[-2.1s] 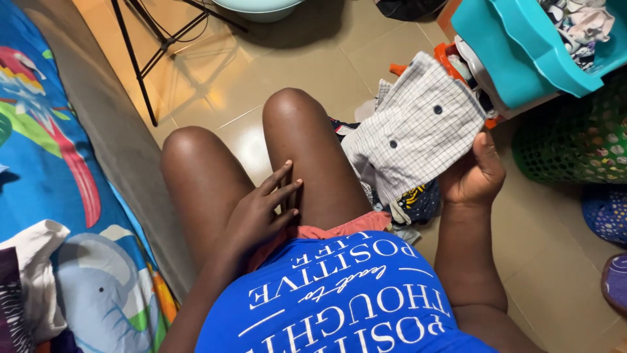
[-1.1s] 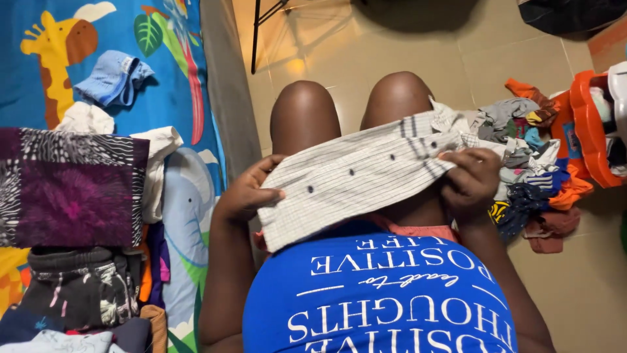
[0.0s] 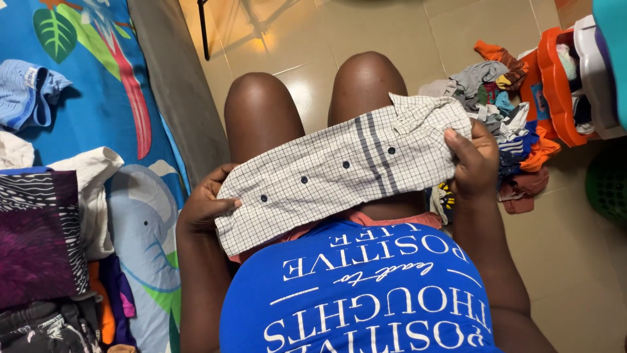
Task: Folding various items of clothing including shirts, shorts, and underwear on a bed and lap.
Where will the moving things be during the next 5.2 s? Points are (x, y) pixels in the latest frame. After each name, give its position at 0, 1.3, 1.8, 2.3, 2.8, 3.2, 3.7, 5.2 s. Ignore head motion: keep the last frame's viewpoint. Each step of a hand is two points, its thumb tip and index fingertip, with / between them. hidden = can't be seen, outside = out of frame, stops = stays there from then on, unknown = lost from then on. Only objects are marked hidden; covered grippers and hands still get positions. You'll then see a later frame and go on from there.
white checked button shirt: (338, 172) (337, 176) (342, 176) (342, 177) (335, 180) (330, 180) (351, 184) outside
left hand: (235, 203)/(243, 169) (231, 204)/(237, 168) (230, 203)/(237, 167) (229, 202)/(237, 166) (231, 202)/(239, 166) (236, 202)/(242, 166) (343, 186)/(342, 129) (343, 195)/(354, 170)
right hand: (451, 134)/(447, 119) (441, 171)/(447, 144) (461, 187)/(448, 177) (464, 184)/(455, 179) (436, 164)/(439, 146) (415, 169)/(415, 146) (347, 221)/(351, 149) (393, 187)/(404, 175)

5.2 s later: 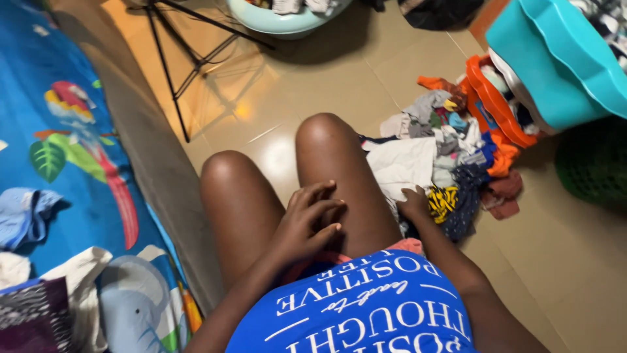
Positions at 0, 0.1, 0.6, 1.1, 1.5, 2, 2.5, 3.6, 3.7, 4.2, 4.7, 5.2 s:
plain white garment: (402, 165) (402, 165) (436, 155) (413, 162) (406, 184) (406, 184) (406, 184) (406, 184) (406, 184) (406, 184) hidden hidden
yellow and black patterned shirt: (442, 202) (442, 202) (442, 202) (442, 202) (436, 183) (482, 151) (368, 272) outside outside outside (290, 304) (303, 239)
left hand: (336, 228)/(339, 203) (345, 237)/(352, 205) (364, 248)/(373, 207) (367, 242)/(374, 200) (367, 240)/(373, 197) (367, 237)/(374, 203) (314, 221)/(333, 199) (207, 210)/(193, 197) (152, 201)/(126, 196) (226, 341)/(199, 343) (283, 268)/(258, 250) (228, 211)/(232, 205)
right hand: (396, 203)/(403, 189) (396, 209)/(402, 193) (400, 186)/(407, 176) (380, 185)/(380, 176) (428, 192)/(443, 181) (498, 148)/(482, 140) (387, 255)/(367, 246) (381, 161)/(367, 138) (387, 101)/(357, 76) (409, 248)/(393, 246) (351, 237)/(345, 203) (385, 128)/(376, 122)

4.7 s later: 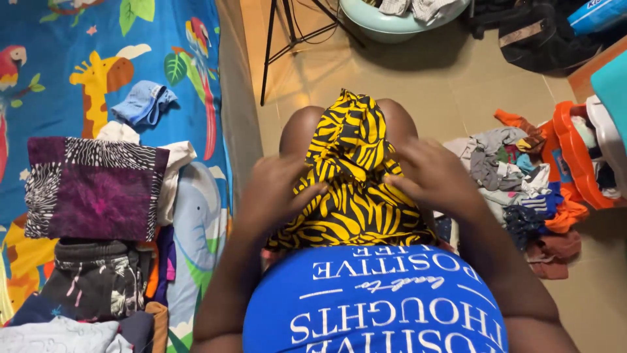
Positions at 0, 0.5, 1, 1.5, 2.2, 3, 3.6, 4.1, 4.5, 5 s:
yellow and black patterned shirt: (351, 176) (344, 153) (332, 145) (340, 154) (325, 110) (283, 107) (267, 109) (266, 108) (266, 112) (273, 114)
left hand: (324, 195)/(307, 177) (284, 149)/(288, 146) (264, 160)/(272, 157) (314, 100)/(326, 85) (319, 109)/(325, 94) (337, 103)/(335, 79) (338, 106)/(341, 87) (347, 111)/(346, 86) (347, 111)/(349, 88) (346, 107)/(339, 83)
right hand: (387, 191)/(391, 163) (440, 122)/(433, 115) (448, 128)/(439, 121) (376, 93)/(360, 68) (353, 118)/(347, 115) (352, 101)/(347, 98) (359, 103)/(354, 99) (360, 104)/(355, 100) (357, 105)/(354, 100) (354, 106)/(352, 95)

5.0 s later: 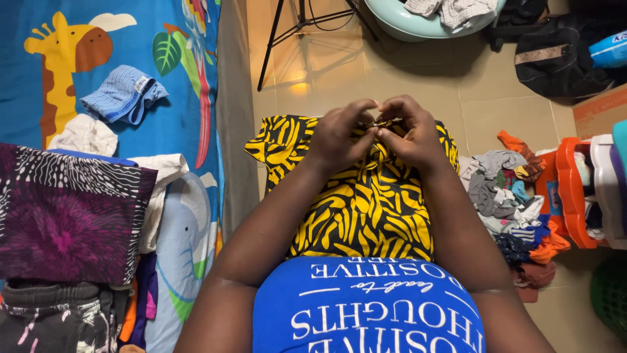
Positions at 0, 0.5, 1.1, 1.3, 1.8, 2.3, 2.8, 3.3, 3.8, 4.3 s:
yellow and black patterned shirt: (362, 194) (364, 204) (386, 185) (416, 160) (465, 131) (483, 218) (497, 315) (500, 254) (489, 249) (421, 200)
left hand: (376, 133)/(375, 107) (369, 123)/(374, 107) (347, 80)/outside (296, 43)/outside outside outside (152, 99)/(99, 66) (257, 145)/(230, 77) (221, 132)/(220, 111) outside
right hand: (383, 132)/(385, 121) (424, 123)/(423, 108) (525, 106)/(575, 23) (594, 88)/outside outside outside unknown

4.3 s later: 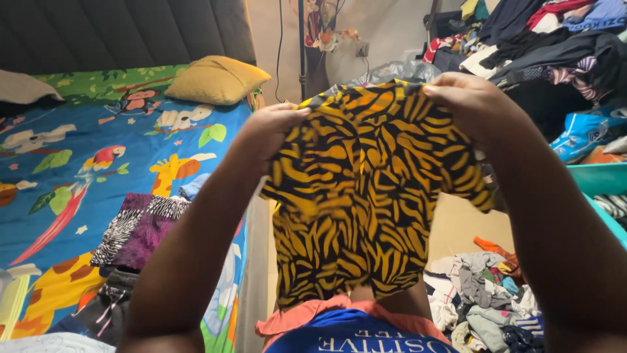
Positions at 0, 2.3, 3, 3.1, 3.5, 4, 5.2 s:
yellow and black patterned shirt: (358, 191) (402, 245) (354, 278) (355, 281) (360, 280) (368, 259) (170, 224)
left hand: (304, 113)/(314, 116) (359, 264)/(367, 248) (360, 276)/(371, 260) (358, 269)/(370, 254) (338, 241)/(354, 233) (350, 270)/(293, 209) (159, 249)/(131, 229)
right hand: (426, 91)/(424, 101) (408, 179)/(406, 169) (341, 295)/(297, 221) (342, 295)/(301, 233) (345, 270)/(320, 231) (378, 233)/(326, 200) (225, 240)/(204, 219)

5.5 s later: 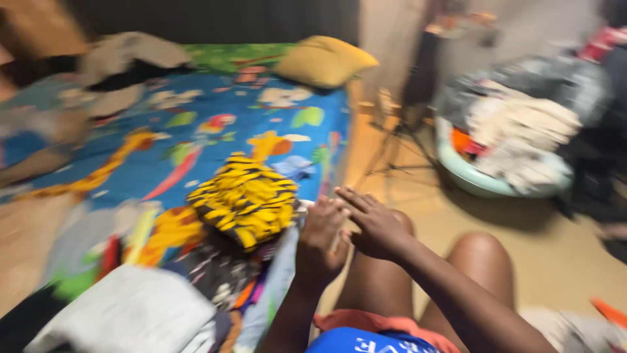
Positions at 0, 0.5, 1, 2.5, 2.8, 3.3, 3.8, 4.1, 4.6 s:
navy dotted garment: hidden outside outside outside (558, 320) (459, 177) (402, 171) (417, 189) (429, 185)
left hand: (341, 227)/(340, 209) (450, 297)/(469, 268) (494, 299)/(516, 284) (506, 288)/(509, 281) (507, 292)/(514, 285) (462, 174)/(464, 172) (411, 164)/(411, 156) (417, 171)/(406, 149) (389, 164)/(377, 148)
right hand: (344, 233)/(334, 199) (431, 301)/(436, 259) (462, 290)/(488, 257) outside (602, 322)/(609, 316) (470, 160)/(476, 148) (429, 191)/(426, 172) (458, 168)/(454, 163) (508, 165)/(501, 157)

